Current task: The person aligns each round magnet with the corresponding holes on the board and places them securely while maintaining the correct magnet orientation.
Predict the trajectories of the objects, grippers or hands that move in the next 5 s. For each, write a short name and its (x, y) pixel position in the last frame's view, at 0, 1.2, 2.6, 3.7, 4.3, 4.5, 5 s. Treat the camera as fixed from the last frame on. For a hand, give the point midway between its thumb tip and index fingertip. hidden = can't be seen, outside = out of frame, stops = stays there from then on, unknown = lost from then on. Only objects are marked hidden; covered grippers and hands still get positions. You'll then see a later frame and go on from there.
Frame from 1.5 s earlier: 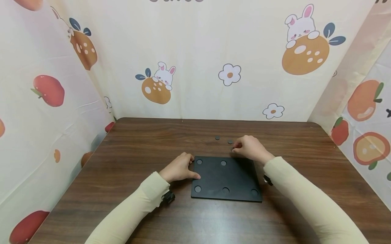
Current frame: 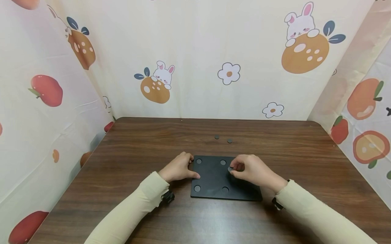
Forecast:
round dark gray magnet: (230, 169) (226, 189) stops
right hand: (232, 173) (227, 192) (227, 182) (232, 137) (231, 134) (231, 135) (231, 139)

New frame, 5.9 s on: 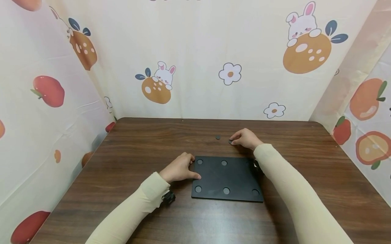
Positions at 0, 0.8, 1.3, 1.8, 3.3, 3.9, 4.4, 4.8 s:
round dark gray magnet: (230, 142) (231, 144) (234, 142) (237, 143) (248, 161) stops
right hand: (231, 142) (232, 144) (235, 142) (238, 144) (250, 163) stops

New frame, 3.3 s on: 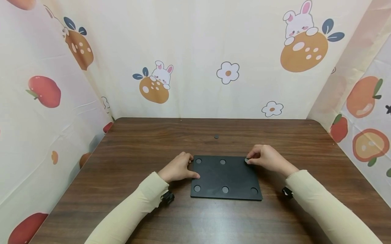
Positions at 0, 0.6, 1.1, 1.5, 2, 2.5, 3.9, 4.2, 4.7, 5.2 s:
right hand: (248, 162) (249, 164) (248, 164) (249, 164) (248, 164) (247, 162) (227, 135) (221, 133) (217, 132) (217, 132)

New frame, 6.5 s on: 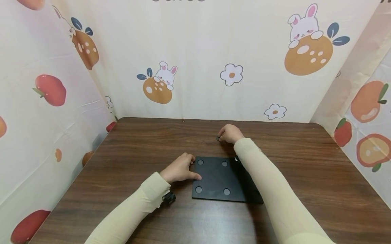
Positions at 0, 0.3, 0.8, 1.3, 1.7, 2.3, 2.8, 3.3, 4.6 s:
round dark gray magnet: (219, 138) (219, 139) (221, 140) (226, 139) (229, 139) (237, 147) (244, 158) (249, 169) (255, 192)
right hand: (219, 139) (220, 140) (222, 139) (227, 138) (230, 141) (239, 149) (246, 160) (251, 172) (256, 194)

